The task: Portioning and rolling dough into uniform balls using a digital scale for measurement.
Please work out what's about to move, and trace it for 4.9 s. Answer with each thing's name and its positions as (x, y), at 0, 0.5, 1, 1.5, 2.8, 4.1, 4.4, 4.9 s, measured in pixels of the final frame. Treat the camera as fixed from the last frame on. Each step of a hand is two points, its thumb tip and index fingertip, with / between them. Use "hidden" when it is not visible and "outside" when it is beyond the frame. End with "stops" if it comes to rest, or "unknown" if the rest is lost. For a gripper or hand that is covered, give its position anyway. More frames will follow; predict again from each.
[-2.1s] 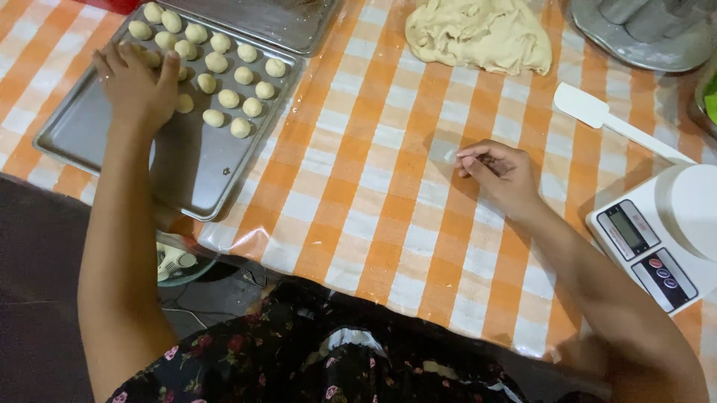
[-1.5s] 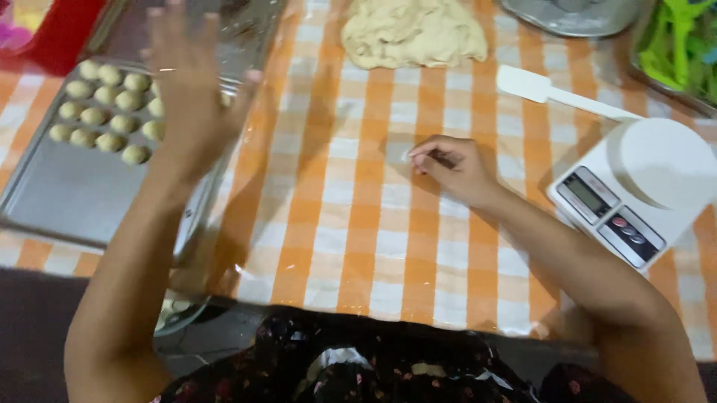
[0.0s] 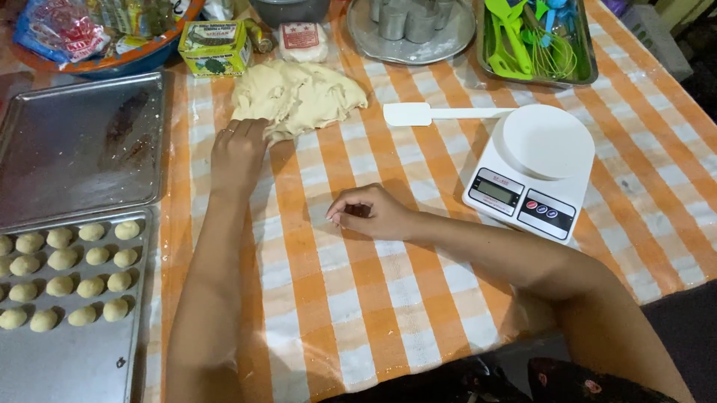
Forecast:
white plastic spatula: (443, 113) (443, 113) (443, 113) (443, 113) (424, 130) (270, 159) (301, 168) (375, 142)
small piece of dough: hidden hidden hidden hidden hidden (242, 151) (222, 133) (227, 145)
left hand: (268, 137)/(265, 123) (229, 125)/(228, 115) (242, 135)/(256, 119) (261, 138)/(248, 124) (257, 137)/(252, 125) (257, 153)/(249, 150) (227, 138)/(227, 127) (219, 135)/(227, 137)
right hand: (336, 217)/(331, 221) (336, 218)/(330, 222) (337, 219)/(331, 223) (341, 214)/(334, 217) (387, 144)/(409, 123) (294, 161)/(276, 152) (299, 162)/(304, 152) (378, 150)/(365, 123)

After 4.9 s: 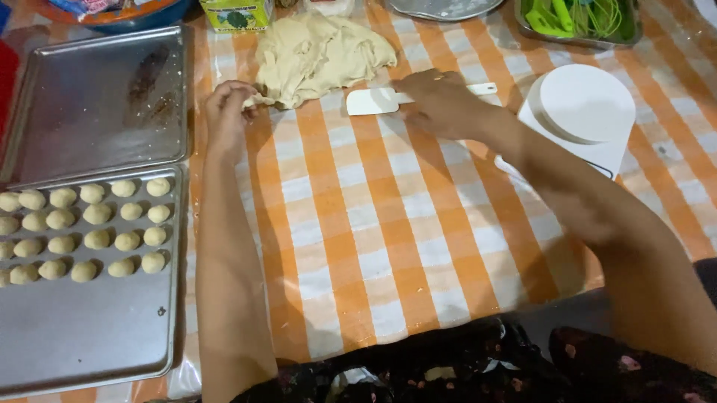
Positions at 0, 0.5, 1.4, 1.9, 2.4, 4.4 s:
white digital kitchen scale: (574, 123) (560, 141) (366, 203) (360, 165) stops
small piece of dough: (254, 102) (256, 101) (258, 94) (334, 82) hidden (349, 120)
left hand: (245, 90)/(255, 93) (249, 91)/(255, 97) (248, 79)/(256, 79) (318, 67)/(326, 32) (357, 132)/(356, 109) (305, 141)/(289, 100)
right hand: (409, 110)/(395, 82) (535, 105)/(566, 68) (314, 207)/(324, 142) (331, 94)/(332, 53) (355, 71)/(352, 69) (392, 139)/(387, 155)

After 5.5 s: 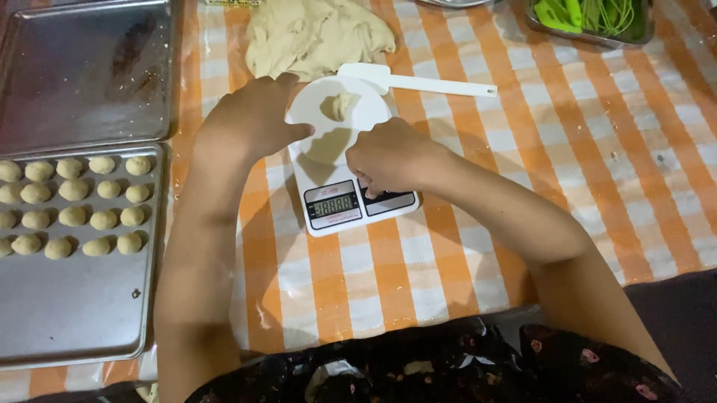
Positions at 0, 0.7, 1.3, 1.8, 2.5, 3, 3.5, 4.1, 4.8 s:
small piece of dough: (342, 105) (342, 105) (342, 105) (342, 105) (342, 105) (342, 105) (339, 107) (329, 96) (330, 101)
left hand: (309, 132)/(295, 95) (310, 133)/(297, 88) (302, 163)/(305, 93) (308, 166)/(299, 79) (309, 168)/(298, 87) (348, 126)/(339, 100) (345, 118)/(338, 100) (318, 101)/(320, 100) (309, 112)/(302, 114)
right hand: (377, 190)/(381, 183) (377, 189)/(380, 181) (332, 91)/(333, 62) (342, 72)/(337, 55) (344, 70)/(337, 61) stops

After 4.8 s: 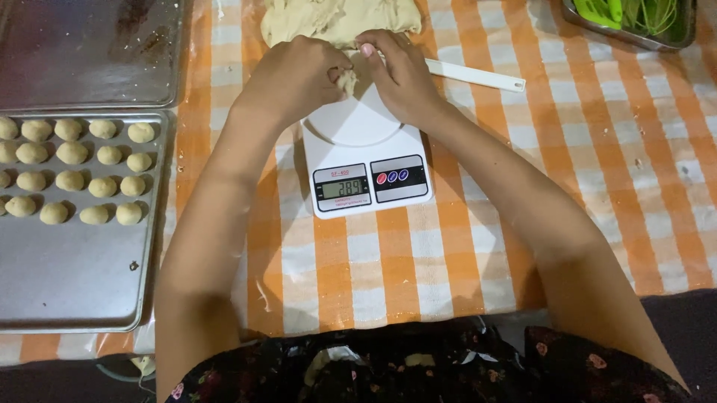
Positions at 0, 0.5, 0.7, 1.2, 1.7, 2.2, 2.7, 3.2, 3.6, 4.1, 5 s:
small piece of dough: (347, 81) (355, 88) (355, 88) (355, 88) (355, 88) (355, 88) (351, 87) (356, 96) stops
left hand: (324, 91)/(317, 92) (326, 87)/(290, 58) (302, 73)/(268, 26) (308, 81)/(269, 58) (326, 97)/(299, 72) (348, 109)/(344, 64) (340, 98)/(359, 72) (328, 103)/(360, 63) (316, 96)/(319, 49) (316, 100)/(315, 55) (343, 123)/(336, 77)
right hand: (367, 47)/(355, 41) (429, 15)/(390, 29) (436, 14)/(393, 32) (416, 23)/(389, 33) (409, 27)/(385, 35) (407, 27)/(383, 36) (407, 28)/(383, 37) (407, 31)/(383, 38) stops

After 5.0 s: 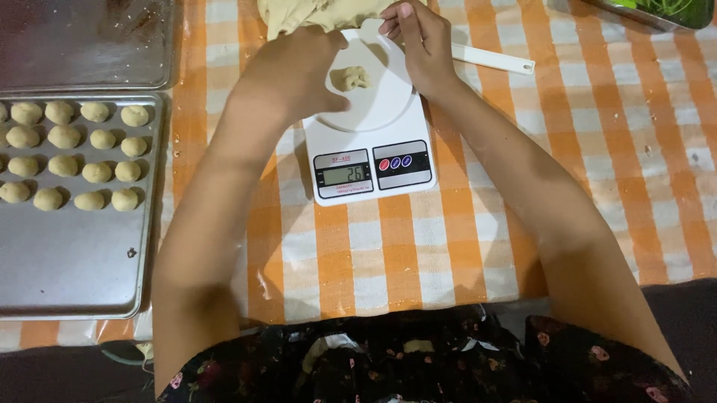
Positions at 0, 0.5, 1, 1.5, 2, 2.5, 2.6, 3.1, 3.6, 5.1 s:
small piece of dough: (355, 78) (352, 23) (367, 27) (372, 40) (403, 8) (372, 51) (371, 54) (366, 64) stops
left hand: (343, 106)/(336, 57) (338, 33)/(346, 16) (374, 30)/(370, 26) (351, 33)/(353, 42) (347, 96)/(351, 107) (269, 52)/(268, 52) (271, 53)/(270, 50) (256, 51)/(267, 49) outside (262, 34)/(257, 14)
right hand: (406, 8)/(382, 17) (361, 37)/(358, 13) (363, 38)/(358, 5) (357, 42)/(354, 26) (389, 10)/(383, 0) (380, 60)/(355, 53) (380, 64)/(351, 63) (375, 65)/(339, 45) outside (401, 16)/(386, 16)

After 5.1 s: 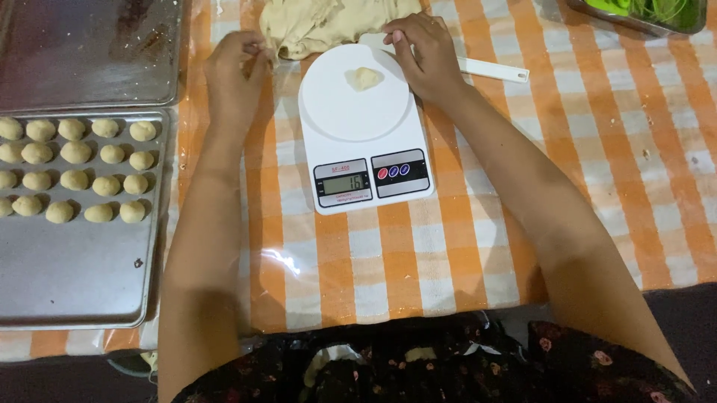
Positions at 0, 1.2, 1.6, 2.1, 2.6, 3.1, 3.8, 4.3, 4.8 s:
small piece of dough: (365, 77) (365, 77) (368, 80) (362, 109) stops
left hand: (263, 53)/(259, 34) (273, 52)/(267, 20) (274, 55)/(266, 22) (273, 58)/(267, 25) (273, 57)/(269, 26) (274, 55)/(268, 28) (279, 64)/(294, 39) (371, 96)/(365, 97) (272, 10)/outside
right hand: (396, 32)/(382, 32) (380, 25)/(376, 25) (371, 87)/(353, 74) (364, 73)/(358, 53) (396, 38)/(389, 42) (399, 26)/(389, 26) (368, 35)/(359, 31) (375, 25)/(365, 20) (358, 119)/(348, 106)

